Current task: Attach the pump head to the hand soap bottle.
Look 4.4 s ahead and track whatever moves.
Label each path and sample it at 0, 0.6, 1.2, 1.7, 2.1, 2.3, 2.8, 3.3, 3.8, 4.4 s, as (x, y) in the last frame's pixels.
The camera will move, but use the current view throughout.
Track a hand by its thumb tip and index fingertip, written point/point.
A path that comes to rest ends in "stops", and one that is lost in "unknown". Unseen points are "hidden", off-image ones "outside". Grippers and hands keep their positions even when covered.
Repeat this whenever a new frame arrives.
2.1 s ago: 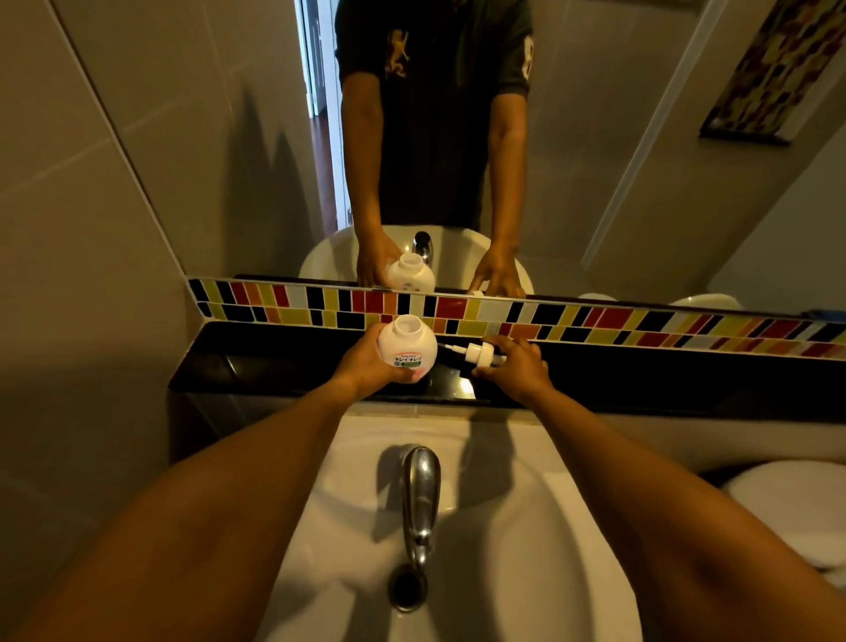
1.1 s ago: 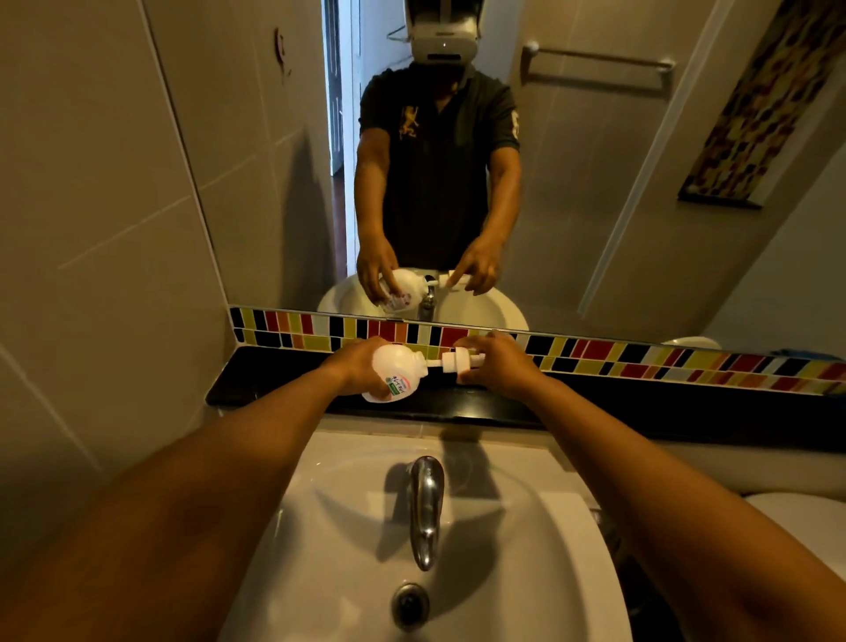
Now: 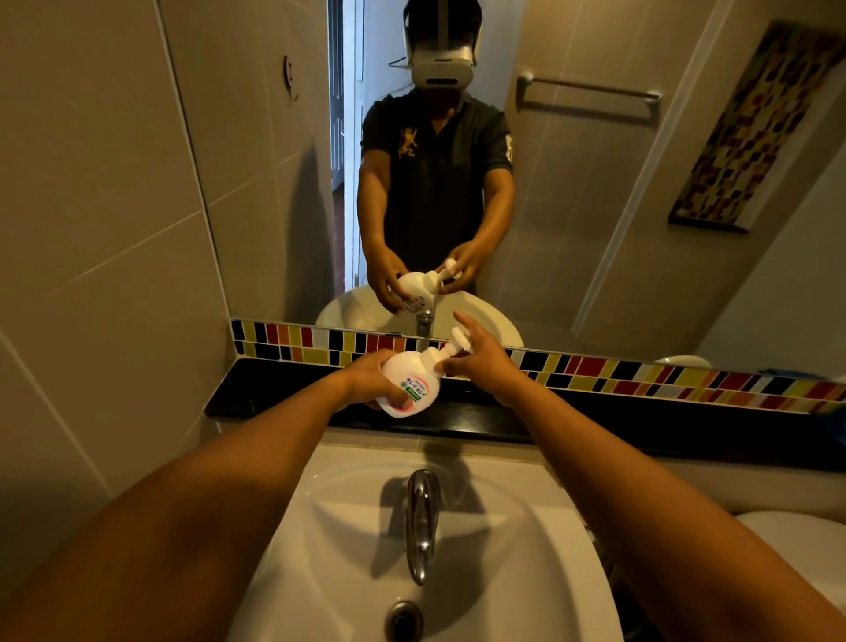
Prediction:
white hand soap bottle: (410, 383) (418, 376) (421, 366) stops
white pump head: (448, 348) (459, 334) (460, 322) (464, 324) stops
left hand: (409, 405)/(407, 369) (419, 394)/(418, 363) (424, 383)/(421, 354) stops
right hand: (438, 367)/(456, 314) (435, 338)/(446, 335) (439, 327)/(441, 341) (442, 334)/(444, 340) (442, 344)/(443, 343) (440, 334)/(442, 350) stops

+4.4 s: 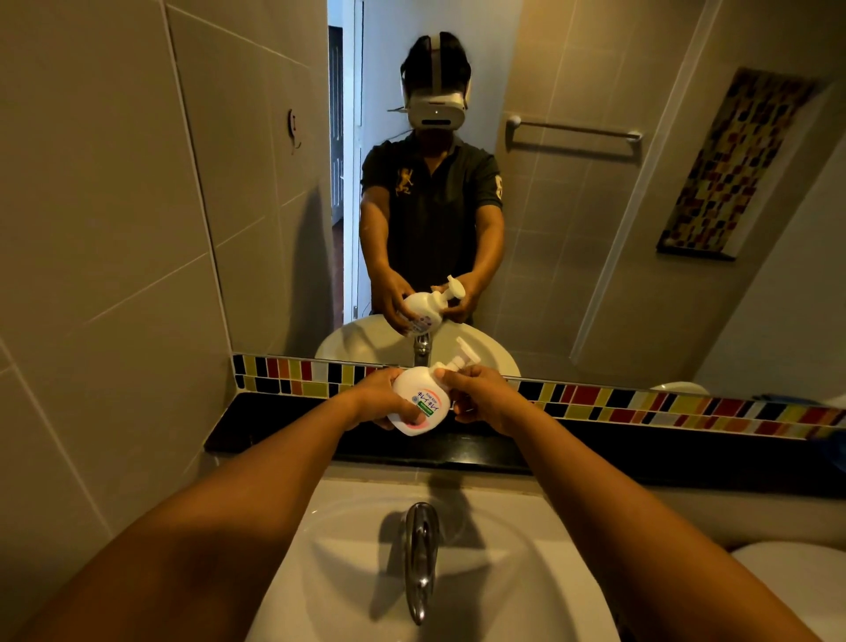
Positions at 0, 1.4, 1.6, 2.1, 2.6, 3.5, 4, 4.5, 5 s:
white hand soap bottle: (419, 400) (444, 401) (446, 403) (424, 419) (426, 420) (427, 412) (431, 415) stops
white pump head: (460, 359) (480, 360) (483, 361) (464, 387) (459, 381) (453, 373) stops
left hand: (421, 418)/(418, 387) (453, 420)/(433, 380) (460, 423)/(436, 382) (427, 436)/(418, 400) (428, 436)/(423, 407) (429, 427)/(422, 401) (430, 429)/(428, 408) (435, 425)/(431, 405) (437, 425)/(432, 408)
right hand: (437, 371)/(440, 385) (446, 365)/(457, 363) (452, 364)/(464, 361) (472, 361)/(473, 382) (463, 362)/(463, 379) (461, 354)/(458, 368) (468, 357)/(457, 364) (463, 351)/(462, 366) (464, 350)/(458, 362)

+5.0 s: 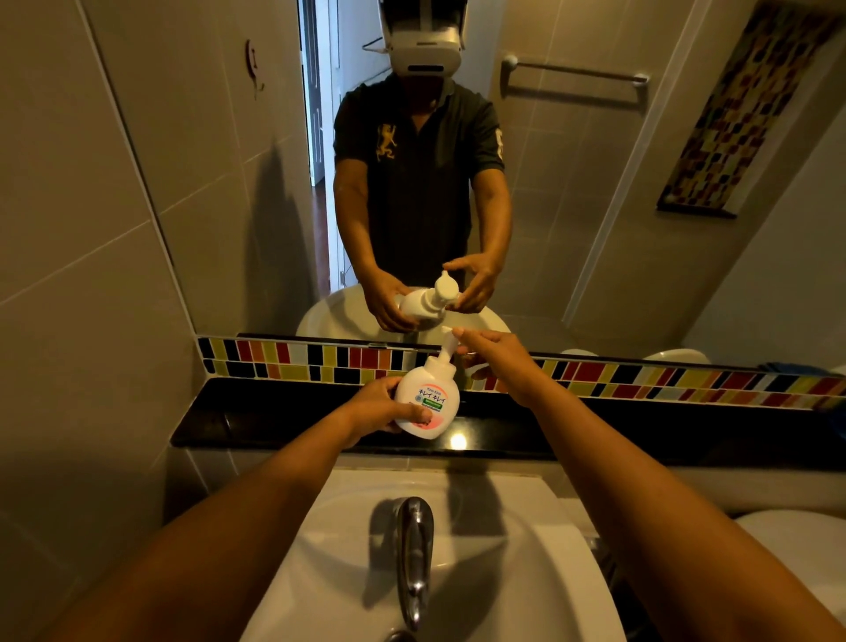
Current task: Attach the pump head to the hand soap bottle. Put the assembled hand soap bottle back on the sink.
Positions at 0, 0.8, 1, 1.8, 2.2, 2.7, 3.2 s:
white hand soap bottle: (427, 401) (421, 395) (420, 392) stops
white pump head: (447, 351) (430, 343) (426, 349) stops
left hand: (429, 415)/(423, 394) (421, 409)/(416, 380) (415, 411)/(412, 377) (412, 404)/(410, 372) stops
right hand: (459, 331)/(452, 344) (434, 410)/(432, 385) (435, 409)/(434, 381) (437, 355)/(444, 334) (425, 351)/(428, 328) (427, 351)/(426, 328) (439, 364)/(442, 339)

